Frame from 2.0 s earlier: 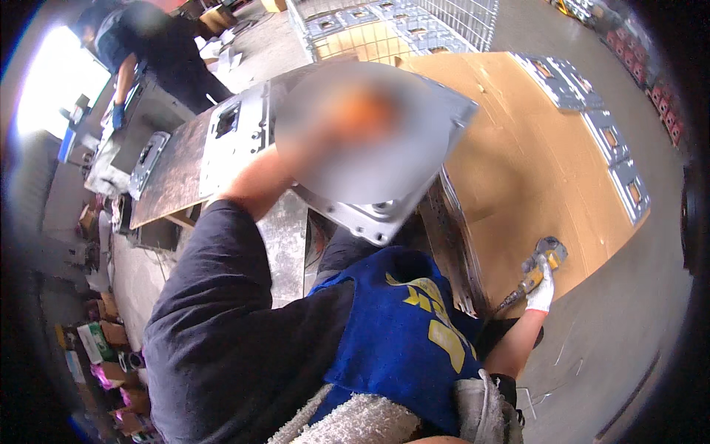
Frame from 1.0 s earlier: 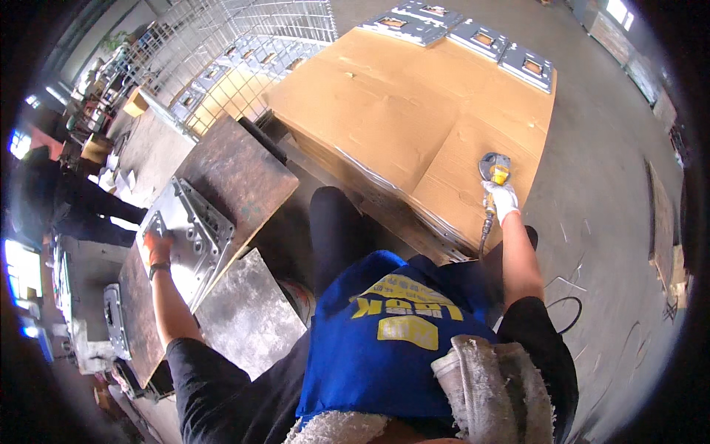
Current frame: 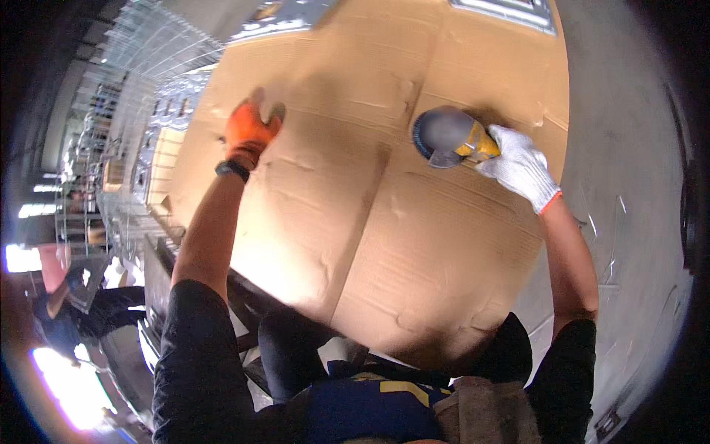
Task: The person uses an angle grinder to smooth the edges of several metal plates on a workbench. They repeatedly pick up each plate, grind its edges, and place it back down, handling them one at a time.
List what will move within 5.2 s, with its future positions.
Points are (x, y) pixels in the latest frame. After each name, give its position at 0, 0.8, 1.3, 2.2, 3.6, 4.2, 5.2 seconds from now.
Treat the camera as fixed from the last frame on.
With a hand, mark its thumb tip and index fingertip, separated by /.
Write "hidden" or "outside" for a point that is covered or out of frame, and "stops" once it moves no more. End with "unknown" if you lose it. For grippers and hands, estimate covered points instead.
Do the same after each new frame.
silver metal plate with square opening: (283, 16) (283, 16) (301, 22) (240, 194) (243, 202) stops
silver metal plate with square opening: (499, 9) (499, 9) (499, 9) (499, 9) outside (273, 83) (274, 146)
left hand: (278, 111)/(261, 94) (299, 40)/(274, 34) (303, 9)/(292, 16) (224, 153)/(219, 168) (330, 16)/(317, 24) (271, 73)/(265, 97) (345, 50)/(315, 35)
right hand: (484, 167)/(490, 139) (446, 39)/(457, 26) (448, 41)/(457, 27) (447, 39)/(456, 25) (444, 39)/(454, 27) (448, 43)/(456, 28) (442, 35)/(455, 24)

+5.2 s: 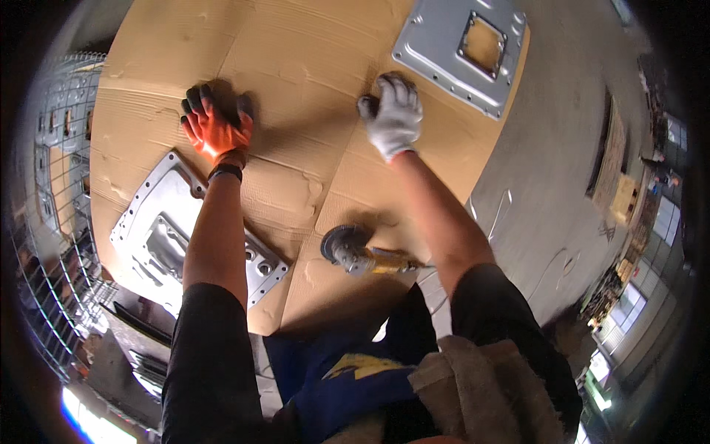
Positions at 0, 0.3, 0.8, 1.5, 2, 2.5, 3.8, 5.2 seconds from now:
silver metal plate with square opening: (464, 47) (462, 39) (455, 114) (247, 320) (233, 282) (263, 307) stops
silver metal plate with square opening: hidden hidden hidden outside outside outside outside (179, 50)
left hand: (244, 107)/(205, 88) (245, 105)/(206, 88) (291, 236)/(246, 194) (253, 363)/(244, 351) (186, 280)/(156, 272) (217, 234)/(173, 226) outside (217, 34)/(197, 46)
right hand: (368, 97)/(389, 74) (430, 68)/(469, 47) (469, 101)/(457, 110) (217, 333)/(206, 328) (250, 187)/(263, 184) (352, 50)/(388, 37) (343, 46)/(385, 36) (349, 41)/(388, 32)

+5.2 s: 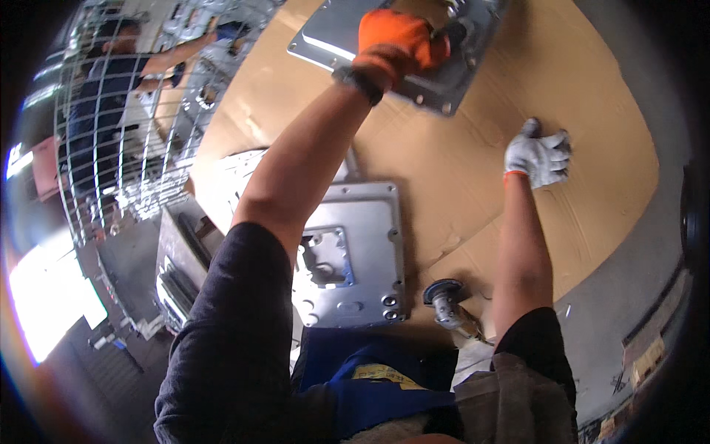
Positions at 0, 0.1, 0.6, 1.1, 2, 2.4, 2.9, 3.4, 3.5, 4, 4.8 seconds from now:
silver metal plate with square opening: (399, 39) (375, 81) (293, 268) (298, 268) (298, 268) (298, 268) (298, 268) (305, 236) (305, 233) (294, 260) (294, 279)
left hand: (445, 51)/(415, 46) (409, 103)/(382, 95) (284, 300)/(271, 285) (354, 392)/(351, 389) (346, 348)/(344, 345) (353, 338)/(354, 333) (327, 316)/(306, 295) (341, 247)/(320, 232) (333, 241)/(313, 224) (293, 266)/(287, 250) (267, 268)/(273, 244)
right hand: (534, 121)/(567, 134) (535, 119)/(567, 132) (547, 149)/(551, 135) (343, 379)/(340, 373) (331, 351)/(335, 335) (337, 343)/(338, 332) (459, 360)/(457, 350) (449, 351)/(447, 342) (448, 351)/(445, 342) (441, 349)/(440, 336) (357, 325)/(355, 311)

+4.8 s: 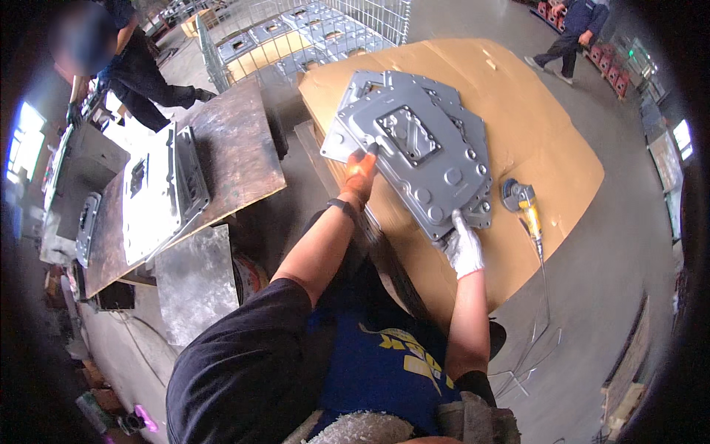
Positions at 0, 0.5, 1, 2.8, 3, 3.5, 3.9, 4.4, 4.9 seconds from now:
yellow angle grinder: (526, 206) (526, 206) (526, 205) (497, 275) (484, 260) (466, 226) (461, 218) stops
silver metal plate with square opening: (413, 153) (411, 167) (422, 175) (421, 179) (423, 178) (426, 177) stops
left hand: (376, 146)/(371, 148) (381, 147)/(368, 142) (386, 159)/(369, 156) (378, 153)/(365, 157) (379, 155)/(373, 161) (377, 162)/(373, 167) (375, 170)/(375, 167) (380, 165)/(376, 166) (381, 161)/(375, 166)
right hand: (461, 214)/(450, 212) (402, 245)/(396, 246) (529, 217)/(546, 210) (484, 283)/(482, 280) (471, 266)/(472, 265) (454, 235)/(457, 240) (446, 224)/(452, 231) (449, 232)/(456, 236) (447, 234)/(454, 238)

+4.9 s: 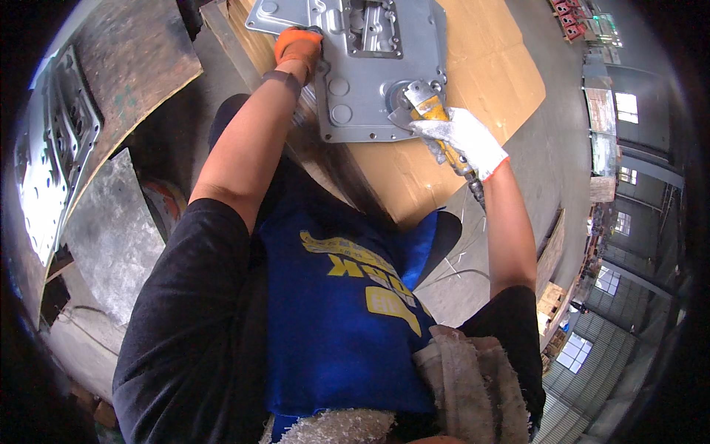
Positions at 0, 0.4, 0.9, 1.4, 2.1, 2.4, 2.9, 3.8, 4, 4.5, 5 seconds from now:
yellow angle grinder: (429, 113) (431, 105) (427, 107) (440, 107) (441, 108) (435, 108) (437, 108) (430, 116) (434, 108) (426, 115) (476, 165)
left hand: (320, 35)/(309, 41) (321, 37)/(312, 42) (319, 33)/(308, 36) (317, 35)/(307, 37) (314, 38)/(305, 39) (309, 44)/(303, 45) (305, 52)/(305, 50) (311, 50)/(308, 47) (312, 49)/(308, 44) (308, 51)/(302, 49) (322, 27)/(306, 18)
right hand: (419, 126)/(422, 129) (420, 117)/(423, 121) (413, 118)/(413, 120) (425, 121)/(436, 124) (426, 122)/(436, 126) (421, 119)/(428, 125) (423, 118)/(423, 121) (417, 124)/(418, 127) (417, 120)/(418, 121) (412, 123)/(415, 128) (477, 164)/(464, 159)

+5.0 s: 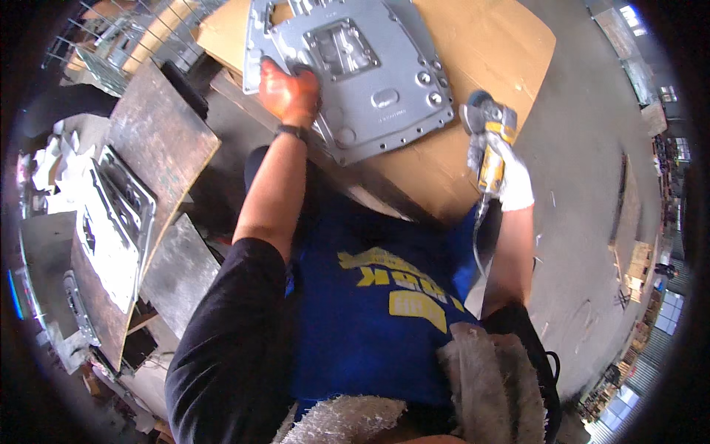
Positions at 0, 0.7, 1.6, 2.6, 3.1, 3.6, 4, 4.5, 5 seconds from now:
yellow angle grinder: (494, 139) (473, 141) (475, 136) (471, 139) (458, 135) (472, 145) (512, 156) (496, 166) (465, 165)
silver metal plate with square opening: (422, 39) (422, 39) (422, 39) (422, 39) (422, 39) (422, 39) (385, 47) (416, 101) (411, 98)
silver metal plate with square opening: (357, 73) (368, 74) (360, 73) (106, 220) (107, 236) stops
left hand: (302, 70)/(285, 68) (375, 74)/(344, 69) (373, 70)/(350, 70) (97, 214)/(92, 222) (94, 235)/(85, 227) (365, 140)/(374, 131) (377, 81)/(385, 81) (377, 123)/(393, 127) (423, 176)/(430, 173)
right hand: (493, 137)/(481, 137) (473, 137)/(462, 139) (480, 134)/(468, 132) (474, 128)/(467, 128) (462, 129)/(455, 129) (472, 141)/(464, 139) (513, 159)/(501, 153) (492, 168)/(481, 163) (459, 170)/(450, 166)

